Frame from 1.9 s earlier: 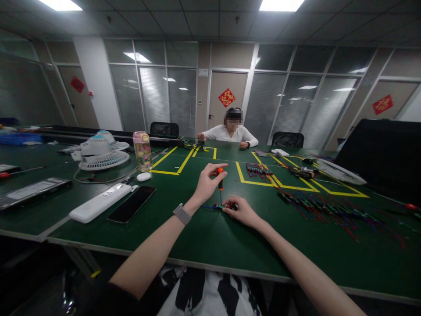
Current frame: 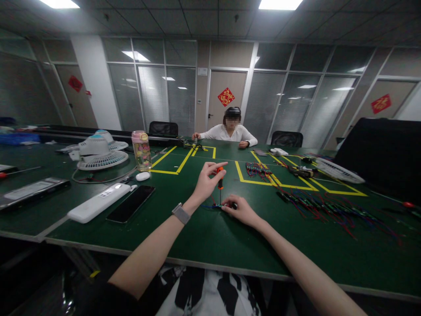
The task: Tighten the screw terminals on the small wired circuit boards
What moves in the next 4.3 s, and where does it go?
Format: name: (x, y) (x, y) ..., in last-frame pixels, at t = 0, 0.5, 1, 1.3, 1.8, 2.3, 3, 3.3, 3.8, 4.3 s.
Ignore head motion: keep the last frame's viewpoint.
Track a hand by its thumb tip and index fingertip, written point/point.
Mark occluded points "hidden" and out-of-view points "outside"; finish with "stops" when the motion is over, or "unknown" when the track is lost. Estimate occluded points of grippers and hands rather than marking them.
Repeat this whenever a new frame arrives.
right hand: (223, 208)/(222, 207) (223, 207)/(222, 206) (223, 206)/(222, 207) (223, 207)/(222, 207) (223, 207)/(221, 207) (223, 207)/(222, 207) (222, 207)/(221, 206) (238, 188)/(243, 171) (221, 209)/(219, 207) (225, 209)/(222, 206)

